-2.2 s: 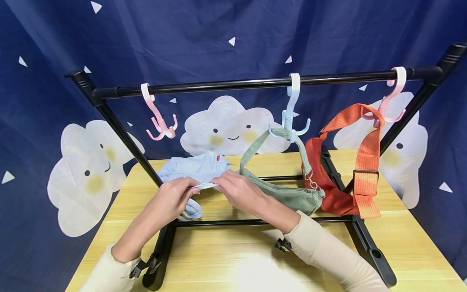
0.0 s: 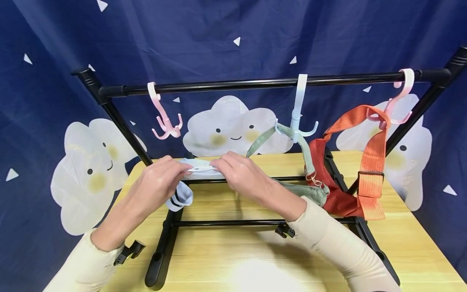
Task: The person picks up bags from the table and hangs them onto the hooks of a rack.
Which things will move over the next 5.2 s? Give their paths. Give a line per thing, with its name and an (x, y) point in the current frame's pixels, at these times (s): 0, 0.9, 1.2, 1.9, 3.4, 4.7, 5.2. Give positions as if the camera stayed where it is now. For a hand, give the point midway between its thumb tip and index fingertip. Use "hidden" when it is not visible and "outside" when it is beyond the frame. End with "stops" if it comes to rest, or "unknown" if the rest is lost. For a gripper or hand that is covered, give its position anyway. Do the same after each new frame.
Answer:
light blue waist bag: (197, 170) (197, 169) (195, 167) (194, 166) (188, 165) (192, 172) (194, 175)
left hand: (186, 171) (178, 159) (174, 154) (163, 142) (146, 120) (153, 127) (155, 130)
right hand: (212, 165) (208, 153) (206, 148) (200, 137) (184, 117) (187, 126) (191, 135)

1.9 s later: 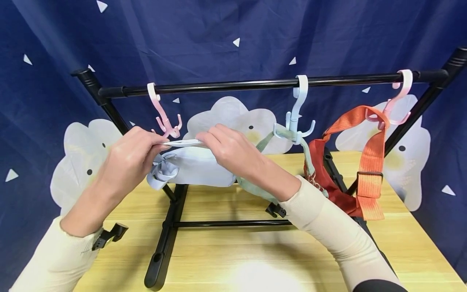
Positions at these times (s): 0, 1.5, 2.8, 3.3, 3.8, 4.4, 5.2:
light blue waist bag: (194, 166) (188, 165) (192, 173) (194, 176) stops
left hand: (163, 143) (146, 120) (153, 127) (154, 131) (156, 132) (156, 137) (154, 144)
right hand: (200, 137) (184, 118) (187, 127) (190, 135) (192, 138) (193, 140) (206, 144)

